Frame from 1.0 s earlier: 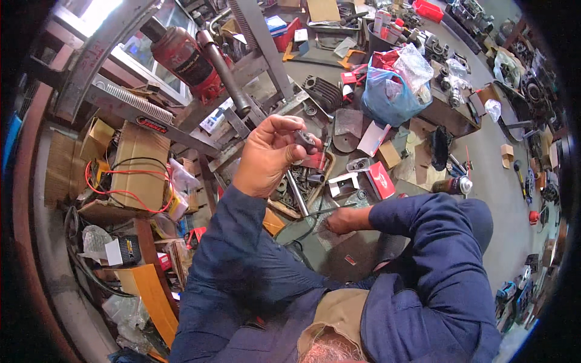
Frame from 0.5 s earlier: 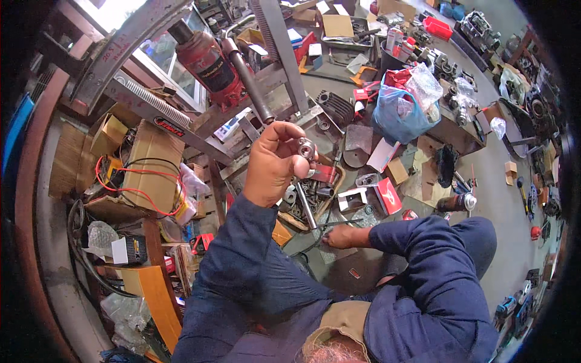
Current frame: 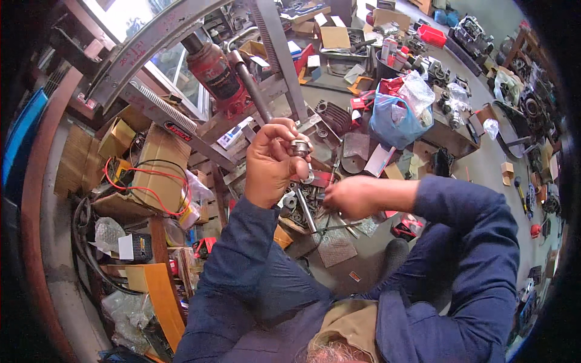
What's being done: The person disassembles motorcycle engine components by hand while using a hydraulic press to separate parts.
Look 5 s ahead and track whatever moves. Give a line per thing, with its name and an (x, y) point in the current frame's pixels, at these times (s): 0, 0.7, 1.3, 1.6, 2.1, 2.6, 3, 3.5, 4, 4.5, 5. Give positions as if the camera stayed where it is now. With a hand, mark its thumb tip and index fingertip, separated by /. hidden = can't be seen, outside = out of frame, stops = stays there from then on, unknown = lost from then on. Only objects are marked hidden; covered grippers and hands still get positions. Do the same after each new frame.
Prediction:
small steel rocker arm: (300, 149) (318, 151) (340, 148) (340, 146) (338, 146) (339, 153) (337, 153) (337, 152) hidden hidden hidden
short steel pin: hidden (347, 155) (354, 151) (354, 149) (347, 149) (356, 136) (357, 141) (352, 150) hidden hidden hidden
left hand: (313, 169)/(291, 136) (337, 173)/(308, 143) (337, 159)/(334, 135) (336, 152)/(337, 129) (335, 152)/(336, 133) (343, 161)/(343, 137) (343, 162)/(338, 139) (345, 164)/(336, 141) (373, 221)/(380, 206) (363, 258)/(366, 254) (349, 256)/(349, 255)
right hand: (345, 210)/(332, 207) (364, 167)/(360, 154) (364, 159)/(354, 149) (365, 156)/(355, 145) (365, 155)/(357, 148) (366, 138)/(359, 139) (367, 141)/(363, 141) (366, 153)/(365, 146) (375, 202)/(373, 202) (336, 200)/(336, 197) (289, 205)/(290, 200)

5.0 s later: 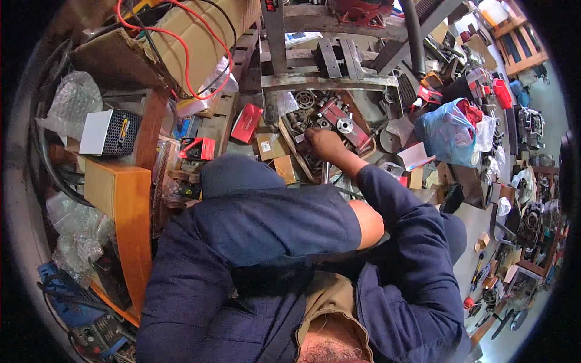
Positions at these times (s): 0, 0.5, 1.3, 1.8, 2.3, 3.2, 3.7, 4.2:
small steel rocker arm: hidden hidden hidden (367, 104) (381, 110) hidden hidden hidden
left hand: (364, 236)/(361, 233) (346, 234)/(342, 230) (356, 224)/(355, 219) (368, 110)/(371, 99) (382, 114)/(380, 104) (415, 277)/(412, 254) unknown
right hand: (309, 142)/(312, 137) (324, 98)/(325, 96) (339, 99)/(333, 99) (353, 137)/(348, 139) (449, 180)/(450, 169) (434, 266)/(422, 268) unknown

